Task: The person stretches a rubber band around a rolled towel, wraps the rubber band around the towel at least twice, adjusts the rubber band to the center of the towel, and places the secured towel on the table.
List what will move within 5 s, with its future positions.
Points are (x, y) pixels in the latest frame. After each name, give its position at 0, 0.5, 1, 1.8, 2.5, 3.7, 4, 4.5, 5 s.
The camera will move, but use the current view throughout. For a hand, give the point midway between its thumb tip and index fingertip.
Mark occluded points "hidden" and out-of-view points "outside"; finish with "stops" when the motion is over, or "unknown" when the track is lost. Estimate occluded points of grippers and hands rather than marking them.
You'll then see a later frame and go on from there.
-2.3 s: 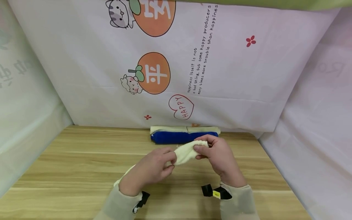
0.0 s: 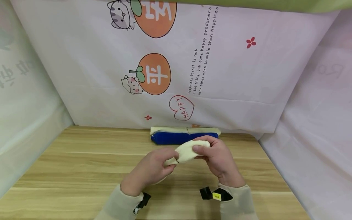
thin brown rubber band: (177, 160) (173, 164) (164, 156) (178, 159) (171, 160) (176, 161) (171, 158) (166, 156) (173, 165)
left hand: (181, 164) (173, 169) (176, 155) (182, 162) (180, 163) (177, 163) (172, 164) (175, 158) (175, 168)
right hand: (195, 145) (198, 141) (195, 142) (199, 143) (200, 141) (201, 142) (204, 139) (200, 138) (202, 142)

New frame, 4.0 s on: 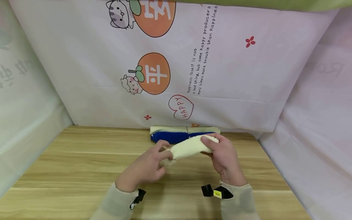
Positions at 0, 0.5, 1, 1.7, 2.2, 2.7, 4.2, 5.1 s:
cream rolled towel: (173, 153) (169, 154) (172, 163) (173, 159) (176, 162) (174, 159) (175, 162) (177, 156)
thin brown rubber band: (171, 157) (166, 155) (173, 165) (172, 160) (175, 165) (172, 162) (171, 169) (178, 155)
left hand: (171, 163) (174, 157) (175, 168) (177, 160) (176, 167) (179, 164) (171, 170) (166, 160)
right hand: (204, 138) (200, 137) (202, 142) (204, 139) (204, 139) (207, 137) (204, 141) (216, 138)

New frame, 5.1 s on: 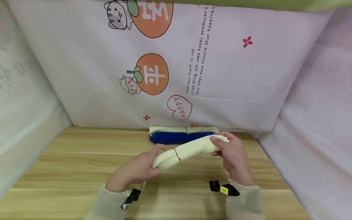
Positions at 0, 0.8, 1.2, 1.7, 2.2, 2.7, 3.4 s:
cream rolled towel: (175, 156) (177, 148) (187, 150) (188, 146) stops
thin brown rubber band: (177, 155) (179, 147) (189, 150) (189, 146) stops
left hand: (165, 159) (141, 144) (155, 147) (162, 145) (174, 155) (171, 162) (170, 164)
right hand: (214, 137) (217, 144) (222, 146) unknown

